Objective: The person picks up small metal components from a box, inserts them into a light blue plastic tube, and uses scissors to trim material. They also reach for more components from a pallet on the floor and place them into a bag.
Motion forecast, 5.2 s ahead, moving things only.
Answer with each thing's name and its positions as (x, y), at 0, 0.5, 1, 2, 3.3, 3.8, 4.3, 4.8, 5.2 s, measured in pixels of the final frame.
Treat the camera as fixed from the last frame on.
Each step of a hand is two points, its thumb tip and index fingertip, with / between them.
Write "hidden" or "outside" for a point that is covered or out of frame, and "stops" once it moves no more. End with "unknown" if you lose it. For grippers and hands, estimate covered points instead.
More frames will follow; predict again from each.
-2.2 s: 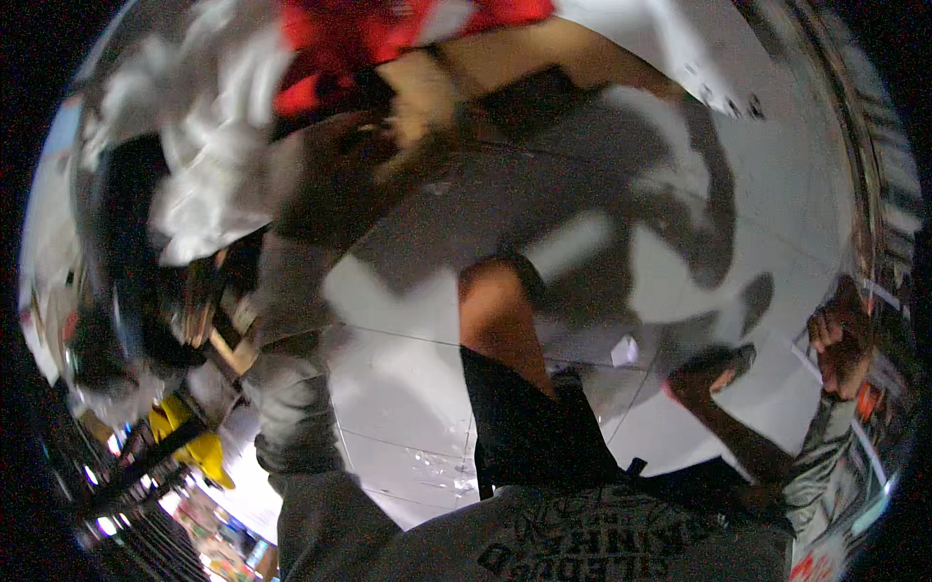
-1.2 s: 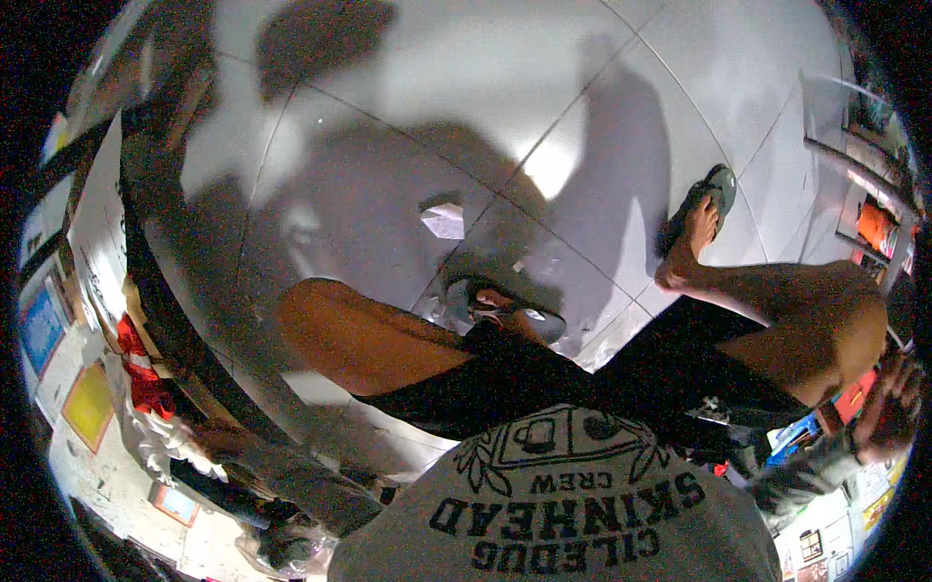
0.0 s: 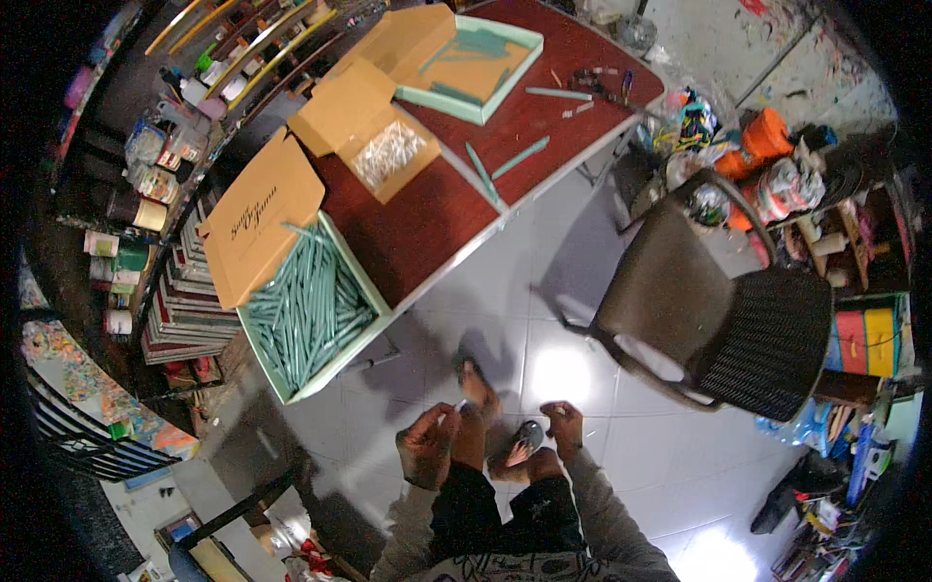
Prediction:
large black-handled scissors: (590, 81) (590, 81) (590, 81) hidden (604, 100) (606, 106) (614, 88) (641, 92) (632, 106)
small clear sticker with white print: hidden hidden hidden (583, 57) (610, 125) (620, 125) (608, 117) (606, 84) (608, 83)
left hand: (458, 422)/(450, 412) (544, 145)/(548, 156) (575, 87)/(571, 89) (581, 60)/(575, 59) (614, 129)/(611, 131) (627, 135)/(615, 131) (615, 128)/(604, 126) (609, 96)/(566, 99) (612, 93)/(569, 94)
right hand: (546, 406)/(546, 410) (588, 120)/(590, 127) (598, 94)/(595, 84) (603, 72)/(592, 59) (604, 91)/(587, 91) (588, 96)/(578, 105) (609, 58)/(595, 71) (697, 124)/(644, 106) (694, 151)/(638, 120)

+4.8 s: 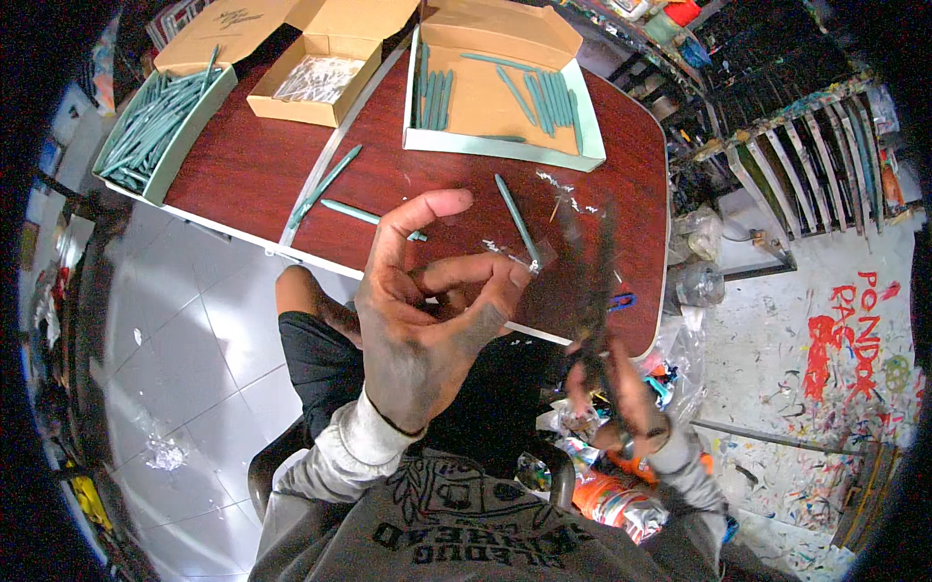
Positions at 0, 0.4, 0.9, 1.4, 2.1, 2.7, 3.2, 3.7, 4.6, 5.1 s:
large black-handled scissors: (591, 332) (563, 330) (558, 323) (555, 325) (557, 330) (561, 333) (558, 334) (562, 335) (521, 333) (522, 325)
small clear sticker with white print: (537, 262) (544, 265) (541, 267) (542, 269) (548, 276) (560, 279) (556, 281) (551, 284) (459, 230) (469, 197)
left hand: (514, 279)/(457, 209) (525, 283)/(475, 211) (524, 284)/(475, 213) (523, 286)/(472, 205) (534, 292)/(475, 210) (544, 295)/(484, 202) (543, 300)/(478, 208) (534, 296)/(469, 191) (444, 237)/(445, 203) (461, 202)/(463, 195)
right hand: (591, 448)/(580, 346) (548, 457)/(553, 348) (548, 452)/(552, 347) (544, 454)/(550, 350) (534, 454)/(551, 364) (535, 458)/(545, 360) (527, 455)/(547, 359) (547, 460)/(556, 360) (511, 400)/(531, 354) (526, 391)/(563, 333)

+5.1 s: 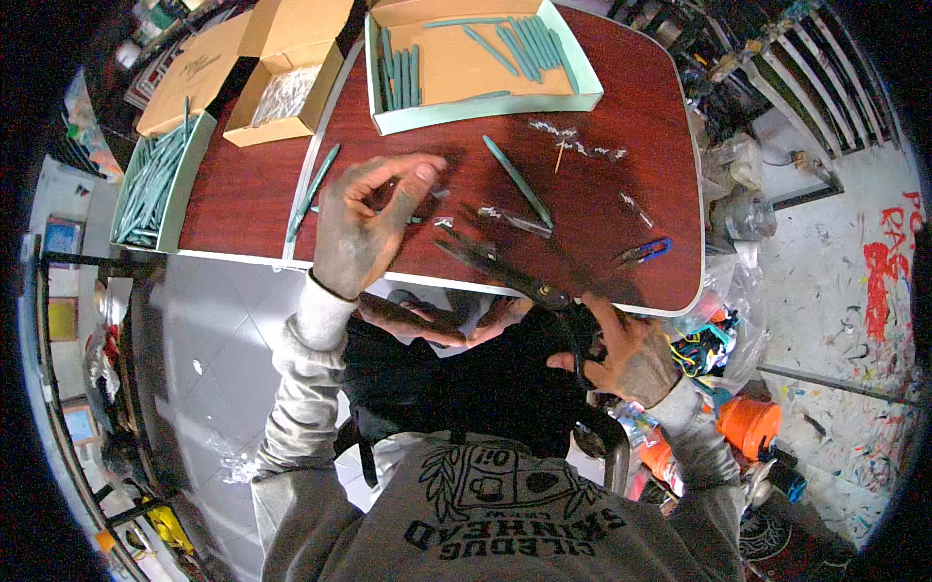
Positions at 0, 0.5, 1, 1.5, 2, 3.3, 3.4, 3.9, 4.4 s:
large black-handled scissors: (542, 292) (540, 291) (579, 230) (574, 214) stops
small clear sticker with white print: (441, 169) (492, 242) (449, 277) (462, 306) (505, 331) (537, 357) (538, 357) (534, 380) (537, 384)
left hand: (431, 177)/(438, 168) (483, 241)/(482, 237) (444, 280)/(449, 281) (445, 309)/(449, 300) (482, 339)/(477, 317) (520, 368)/(529, 344) (519, 369)/(526, 344) (520, 381)/(515, 354) (529, 395)/(519, 358)
right hand: (557, 364)/(589, 294) (567, 356)/(598, 285) (576, 285)/(616, 248) (584, 278)/(610, 234) (525, 355)/(520, 330) (540, 378)/(545, 359) (541, 378)/(549, 362) (536, 404)/(549, 377) (545, 396)/(549, 379)

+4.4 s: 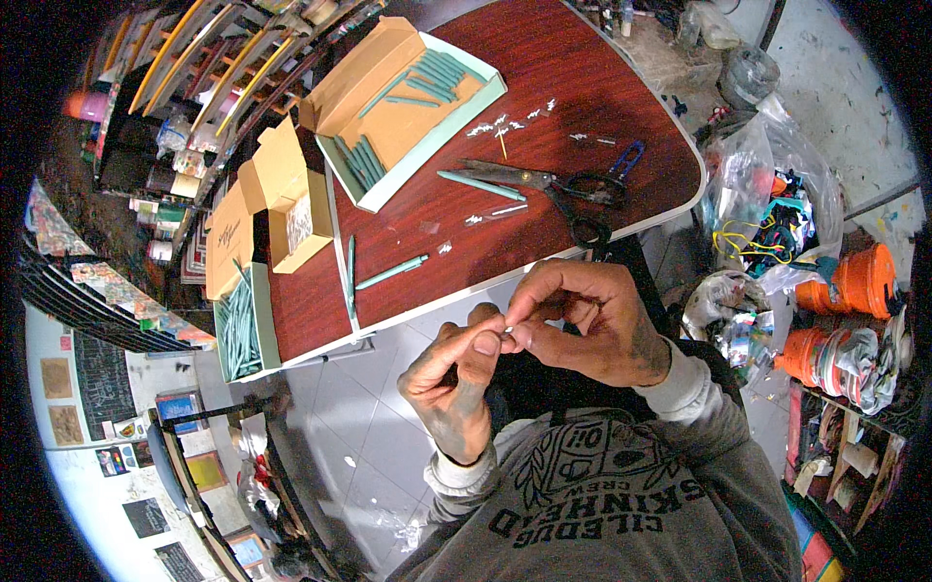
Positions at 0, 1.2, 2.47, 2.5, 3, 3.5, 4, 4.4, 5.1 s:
small clear sticker with white print: (508, 330) (502, 322) (504, 320) (504, 320) (504, 325) (505, 334) (514, 341) (526, 362) (507, 367)
left hand: (488, 340)/(494, 317) (490, 343)/(483, 318) (492, 340)/(488, 317) (492, 340)/(488, 317) (490, 342)/(486, 317) (489, 343)/(486, 321) (523, 358)/(504, 319) (526, 368)/(509, 348) (497, 370)/(487, 358)
right hand: (521, 339)/(519, 323) (507, 338)/(521, 316) (499, 342)/(521, 319) (499, 342)/(521, 320) (500, 350)/(522, 329) (512, 354)/(520, 333) (526, 369)/(534, 339) (525, 385)/(532, 358) (513, 386)/(522, 363)

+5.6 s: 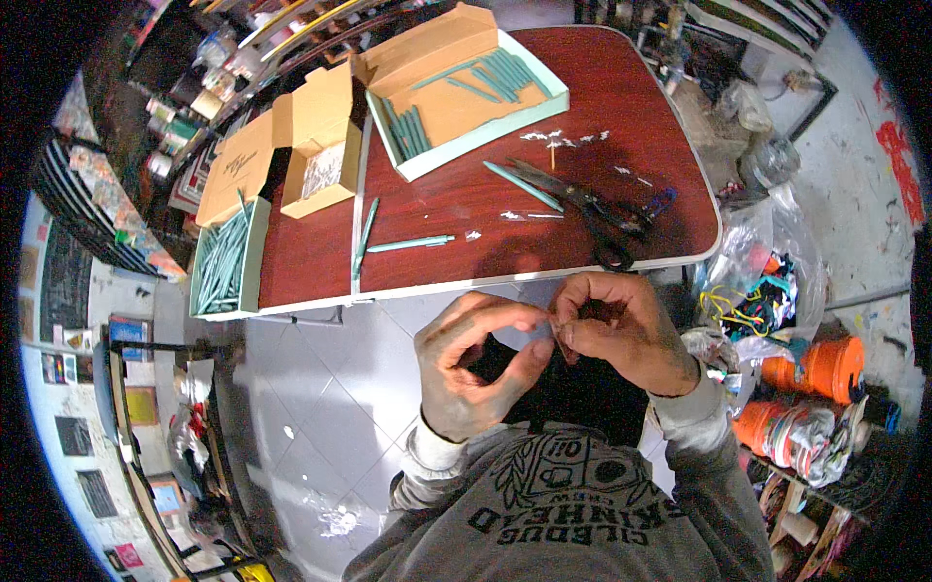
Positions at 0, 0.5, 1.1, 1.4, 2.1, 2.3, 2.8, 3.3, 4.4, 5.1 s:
small clear sticker with white print: (558, 332) (535, 341) (534, 374) (524, 313) (513, 323) (533, 279) (566, 272) (509, 252) (654, 243) (611, 278)
light blue plastic pen: (411, 243) (411, 243) (411, 243) (411, 243) (411, 243) (411, 243) (432, 243) (475, 277) (418, 223) hidden
left hand: (538, 345)/(532, 322) (526, 346)/(534, 348) (517, 374)/(542, 363) (500, 332)/(501, 332) (506, 335)/(499, 331) (442, 255)/(444, 232) (434, 267)/(423, 258) (480, 311)/(459, 299) (413, 244)/(398, 238) (488, 187)/(490, 149)
right hand: (560, 331)/(567, 338) (552, 331)/(535, 310) (534, 375)/(525, 359) (528, 308)/(525, 288) (524, 322)/(522, 310) (540, 274)/(545, 264) (576, 266)/(569, 262) (523, 251)/(513, 234) (673, 241)/(669, 234) (618, 289)/(621, 277)

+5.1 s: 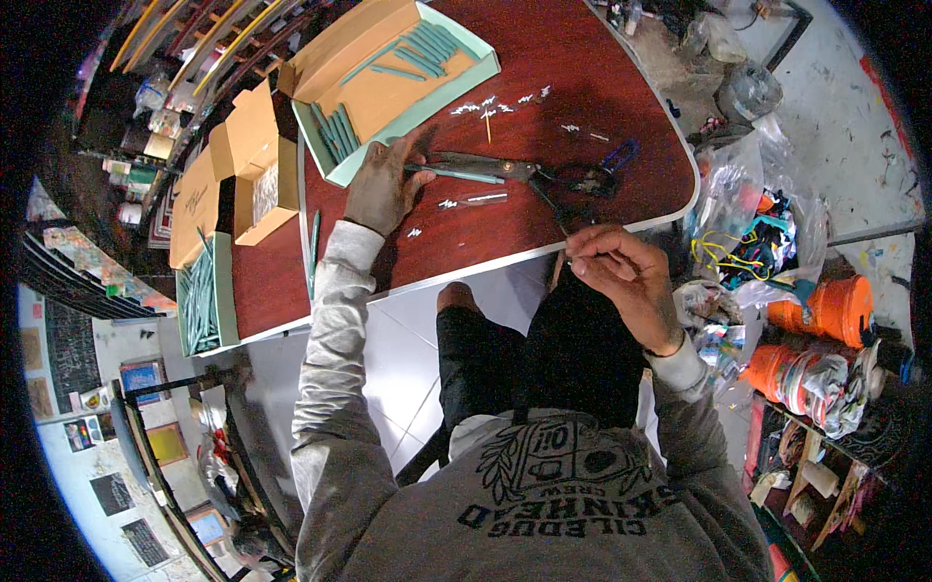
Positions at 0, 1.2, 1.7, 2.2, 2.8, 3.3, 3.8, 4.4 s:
small clear sticker with white print: (569, 259) (539, 249) (521, 272) (407, 310) (325, 283) (319, 244) (412, 190) (458, 166)
light blue plastic pen: (313, 250) (313, 250) (320, 245) (332, 274) (296, 349) (312, 283) (356, 248) (456, 200)
light blue plastic pen: (454, 173) (386, 193) stops
left hand: (429, 173)/(422, 133) (349, 239)/(337, 225) (322, 256)/(315, 262) (327, 287)/(342, 275) (273, 374)/(298, 341) (299, 293)/(318, 277) (367, 256)/(351, 264) (457, 210)/(448, 197)
right hand: (579, 271)/(581, 256) (547, 243)/(546, 232) (530, 267)/(528, 258) (420, 303)/(420, 299) (322, 268)/(336, 268) (332, 237)/(328, 232) (411, 170)/(417, 175) (465, 145)/(464, 156)

